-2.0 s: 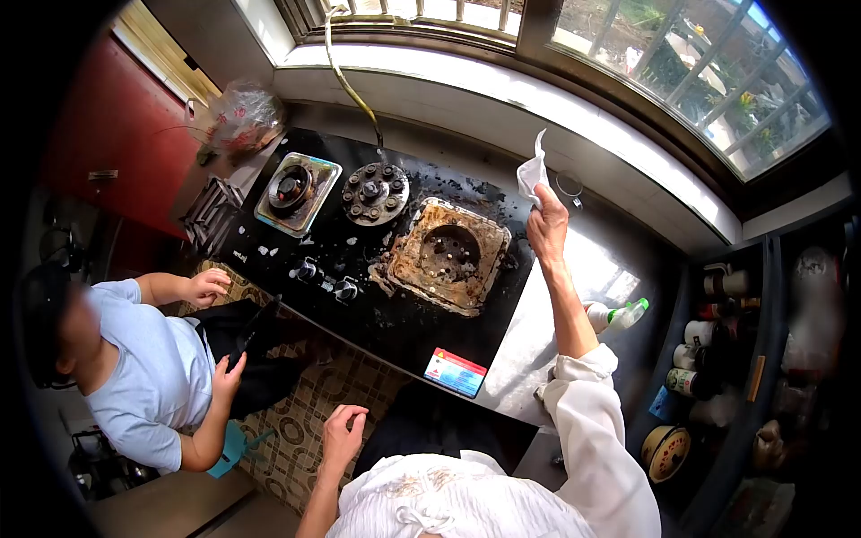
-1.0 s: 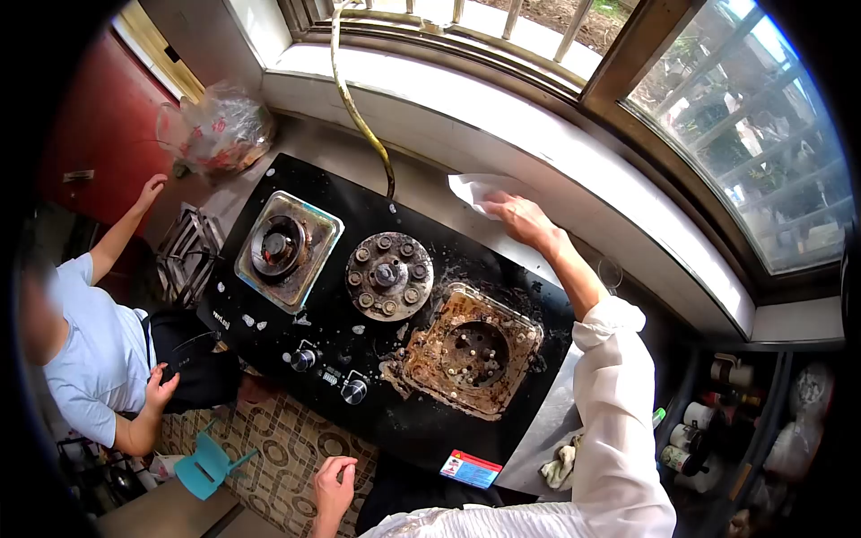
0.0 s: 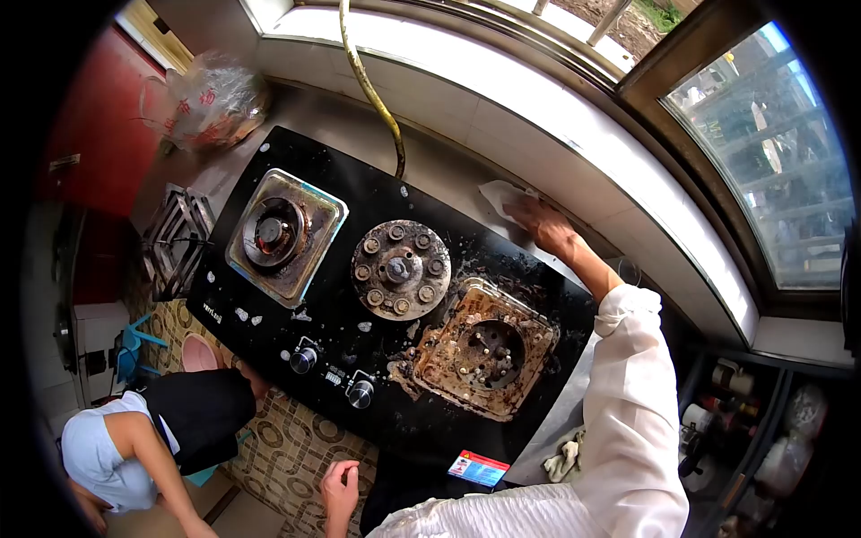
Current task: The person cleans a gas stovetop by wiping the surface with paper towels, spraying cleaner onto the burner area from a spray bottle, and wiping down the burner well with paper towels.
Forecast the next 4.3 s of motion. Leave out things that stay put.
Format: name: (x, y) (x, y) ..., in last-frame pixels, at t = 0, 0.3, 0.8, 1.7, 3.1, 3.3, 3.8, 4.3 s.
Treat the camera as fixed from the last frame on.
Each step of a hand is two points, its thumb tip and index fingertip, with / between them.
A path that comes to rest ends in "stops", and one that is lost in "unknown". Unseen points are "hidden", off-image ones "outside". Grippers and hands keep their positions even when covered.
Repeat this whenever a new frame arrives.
white paper towel: (503, 199) (539, 226) (456, 212) (517, 261) (564, 348) (550, 371) (599, 299) (540, 378)
left hand: (354, 470)/(355, 464) (357, 472)/(358, 467) (359, 465)/(360, 460) (370, 472)/(372, 466) (388, 478)/(390, 473) (401, 476)/(403, 473) stops
right hand: (528, 219)/(507, 210) (561, 236)/(546, 228) (488, 234)/(461, 218) (546, 290)/(520, 280) (554, 375)/(555, 354) (541, 395)/(539, 384) (600, 317)/(596, 300) (544, 401)/(539, 387)

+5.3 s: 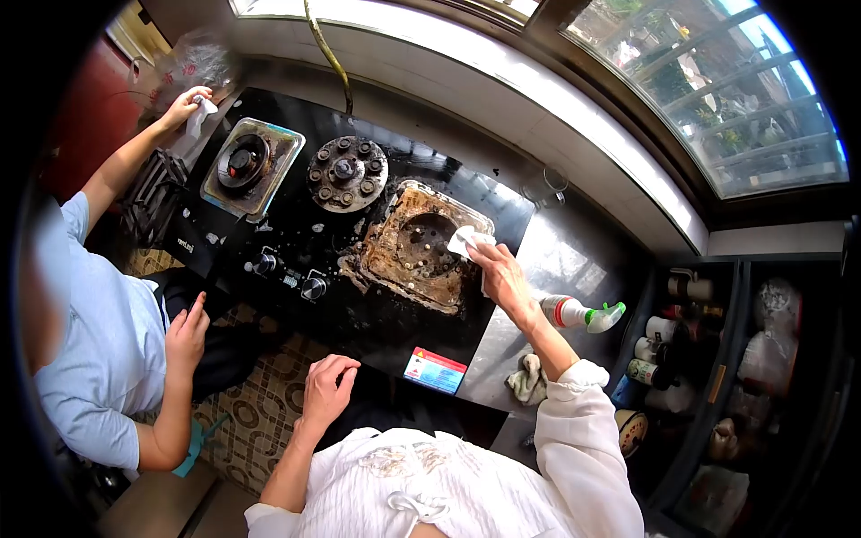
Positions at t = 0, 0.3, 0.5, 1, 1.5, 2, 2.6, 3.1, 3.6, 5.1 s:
white paper towel: (471, 245) (478, 254) (474, 229) (484, 269) (474, 280) (463, 274) (459, 282) (479, 303) (469, 293) (440, 196)
right hand: (489, 267)/(471, 249) (492, 270)/(477, 256) (494, 243)/(472, 228) (503, 284)/(475, 256) (475, 322)/(475, 264) (449, 324)/(462, 267) (451, 320)/(466, 285) (468, 337)/(504, 311) (463, 334)/(488, 307) (469, 337)/(477, 319)

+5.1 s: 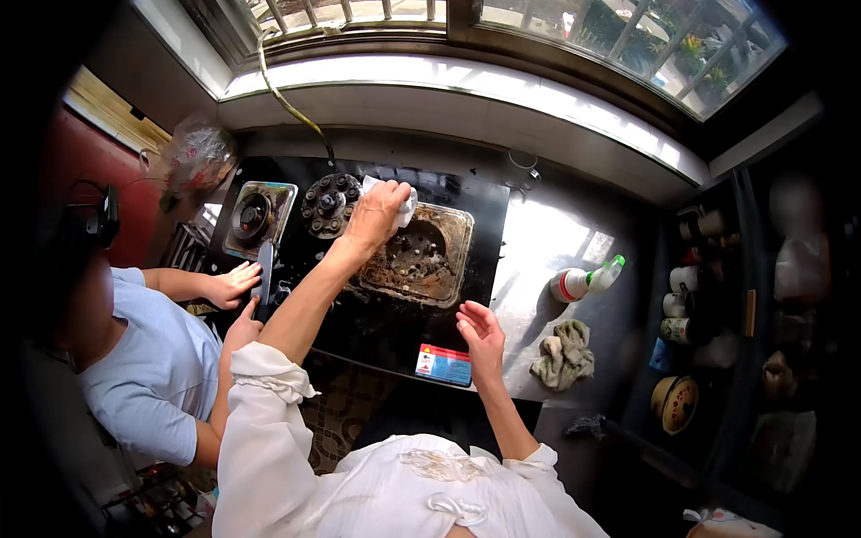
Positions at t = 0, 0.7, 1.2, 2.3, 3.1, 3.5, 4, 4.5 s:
white paper towel: (397, 199) (423, 196) (387, 216) (383, 272) (394, 300) (353, 265) (350, 270) (359, 264)
left hand: (394, 204)/(403, 197) (412, 213)/(425, 214) (384, 232)/(387, 227) (383, 282)/(386, 272) (387, 306)/(396, 294) (341, 261)/(344, 258) (355, 277)/(353, 262) (345, 259)/(360, 247)
right hand: (460, 321)/(466, 303) (508, 338)/(508, 327) (510, 349)/(509, 339) (498, 350)/(496, 339) (495, 349)/(494, 338) (495, 355)/(492, 343) (388, 304)/(382, 293) (442, 323)/(438, 314)

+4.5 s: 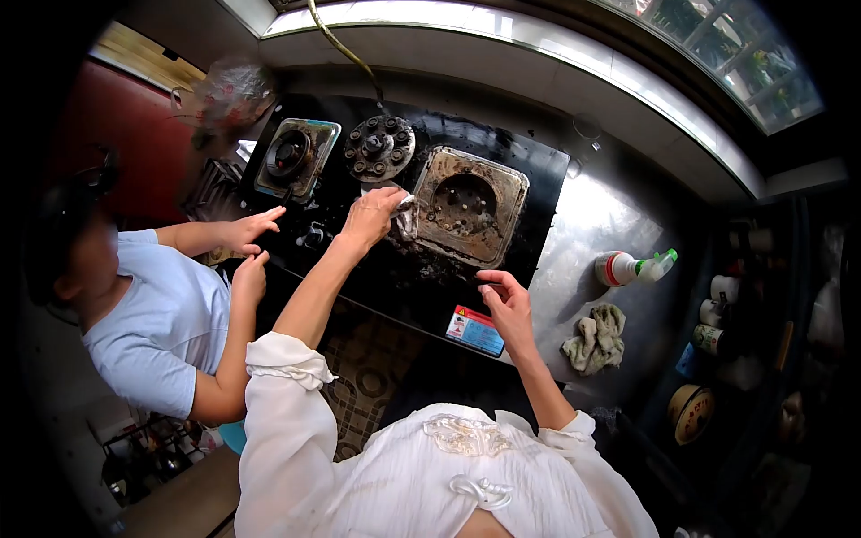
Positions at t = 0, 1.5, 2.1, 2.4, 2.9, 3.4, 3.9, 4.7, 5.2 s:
white paper towel: (401, 213) (435, 270) (459, 284) (466, 279) (471, 271) (490, 287) (288, 93) (234, 74) (242, 85)
left hand: (387, 206)/(404, 195) (436, 285)/(427, 258) (461, 302)/(453, 263) (482, 294)/(464, 266) (489, 290)/(488, 269) (482, 296)/(494, 287) (286, 97)/(300, 76) (235, 73)/(234, 69) (240, 74)/(240, 75)
right hand: (484, 287)/(481, 277) (450, 282)/(444, 269) (480, 287)/(466, 271) (491, 288)/(473, 272) (541, 290)/(525, 269) (559, 298)/(550, 276) (559, 275)/(555, 251) (491, 207)/(490, 194) (494, 224)/(492, 208)

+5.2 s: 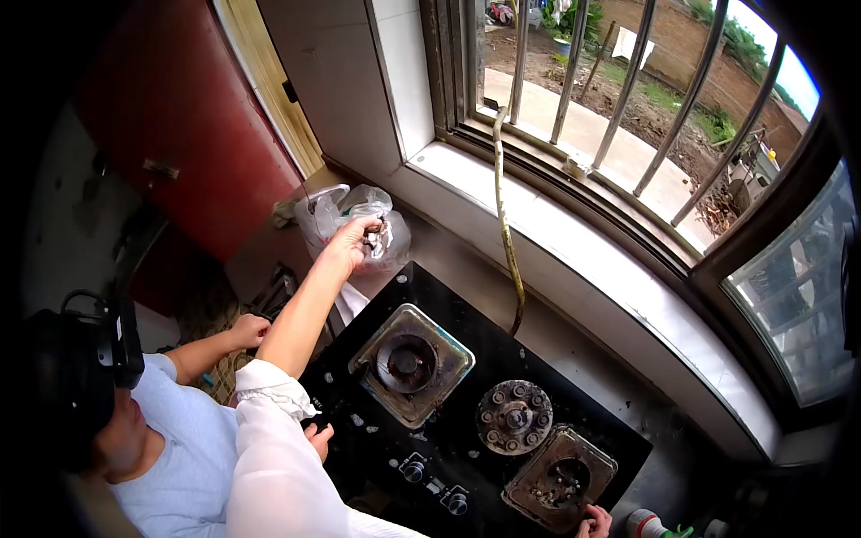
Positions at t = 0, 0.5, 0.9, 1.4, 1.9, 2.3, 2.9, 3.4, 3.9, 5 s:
white paper towel: (377, 237) (279, 139) hidden hidden hidden hidden hidden hidden hidden hidden
white paper towel: hidden hidden hidden hidden hidden hidden outside outside outside (543, 532)
left hand: (379, 220)/(377, 218) (292, 137)/(275, 132) (335, 154)/(334, 169) (613, 317)/(608, 310) outside outside outside outside outside (553, 536)/(558, 534)
right hand: (589, 519)/(591, 506) outside/(594, 526) outside/(592, 537) outside outside unknown

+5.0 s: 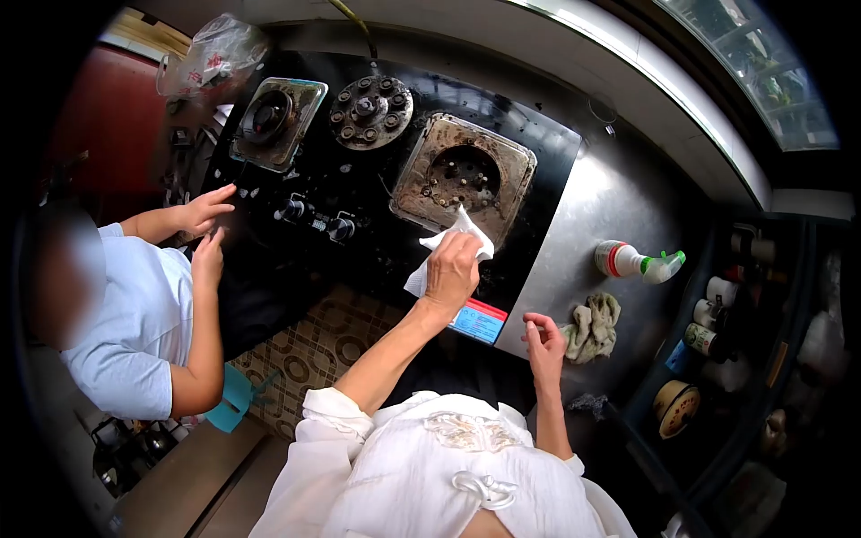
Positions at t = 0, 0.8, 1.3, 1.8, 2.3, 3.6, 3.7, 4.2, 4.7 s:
white paper towel: (455, 246) (448, 240) (428, 231) (464, 249) (433, 227) (518, 148) (514, 151) (487, 219) (440, 241)
left hand: (471, 252)/(476, 247) (461, 248)/(460, 241) (434, 236)/(437, 230) (470, 252)/(475, 248) (424, 221)/(439, 206) (536, 161)/(544, 157) (537, 168)/(541, 163) (503, 245)/(512, 232) (446, 257)/(456, 252)
right hand: (529, 323)/(526, 317) (533, 317)/(531, 311) (534, 322)/(532, 315) (537, 328)/(534, 323) (540, 323)/(538, 317) (560, 332)/(558, 325) (565, 331)/(563, 325) (558, 332)/(556, 326) (552, 333)/(550, 326)

